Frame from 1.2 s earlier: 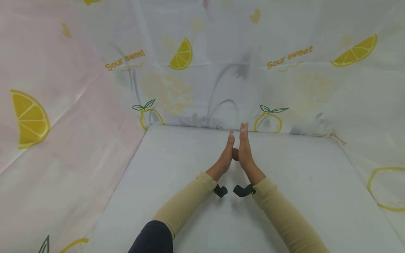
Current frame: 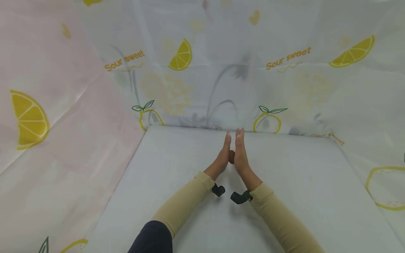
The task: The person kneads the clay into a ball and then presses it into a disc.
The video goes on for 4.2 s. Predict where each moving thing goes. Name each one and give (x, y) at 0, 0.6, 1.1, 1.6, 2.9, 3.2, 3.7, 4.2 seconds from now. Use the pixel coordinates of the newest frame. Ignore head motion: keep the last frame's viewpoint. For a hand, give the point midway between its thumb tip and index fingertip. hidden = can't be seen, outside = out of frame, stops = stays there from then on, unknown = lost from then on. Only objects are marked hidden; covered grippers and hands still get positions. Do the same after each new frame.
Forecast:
right hand: (238, 132) (240, 134) (238, 137) (246, 131) (242, 129) (244, 127) (238, 137) (244, 130)

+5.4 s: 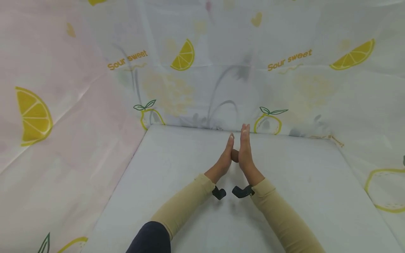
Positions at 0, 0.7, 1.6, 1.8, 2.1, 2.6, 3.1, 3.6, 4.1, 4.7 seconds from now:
brown clay ball: (235, 155) (231, 158) (233, 155) (232, 156) (227, 158) (232, 156) (235, 156) (230, 157) (236, 156) (231, 158)
left hand: (229, 135) (225, 129) (226, 133) (223, 129) (222, 128) (226, 134) (226, 132) (224, 132) (229, 136) (225, 130)
right hand: (243, 129) (236, 139) (241, 131) (238, 136) (232, 141) (239, 131) (241, 135) (237, 138) (244, 129) (237, 140)

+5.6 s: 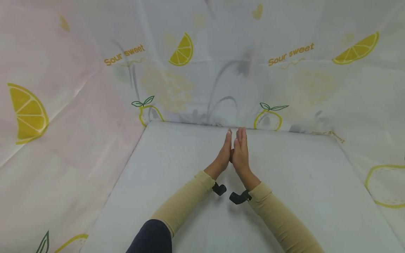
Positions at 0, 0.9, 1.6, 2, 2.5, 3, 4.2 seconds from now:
brown clay ball: (232, 155) (236, 157) (242, 159) (245, 161) hidden hidden hidden
left hand: (226, 131) (223, 133) (233, 146) (231, 152) (228, 152) stops
right hand: (237, 133) (240, 137) (248, 140) (250, 143) (250, 144) (245, 149) (241, 149)

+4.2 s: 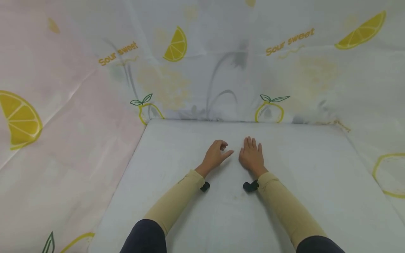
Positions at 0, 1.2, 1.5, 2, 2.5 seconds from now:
left hand: (227, 149) (209, 146) (205, 145) stops

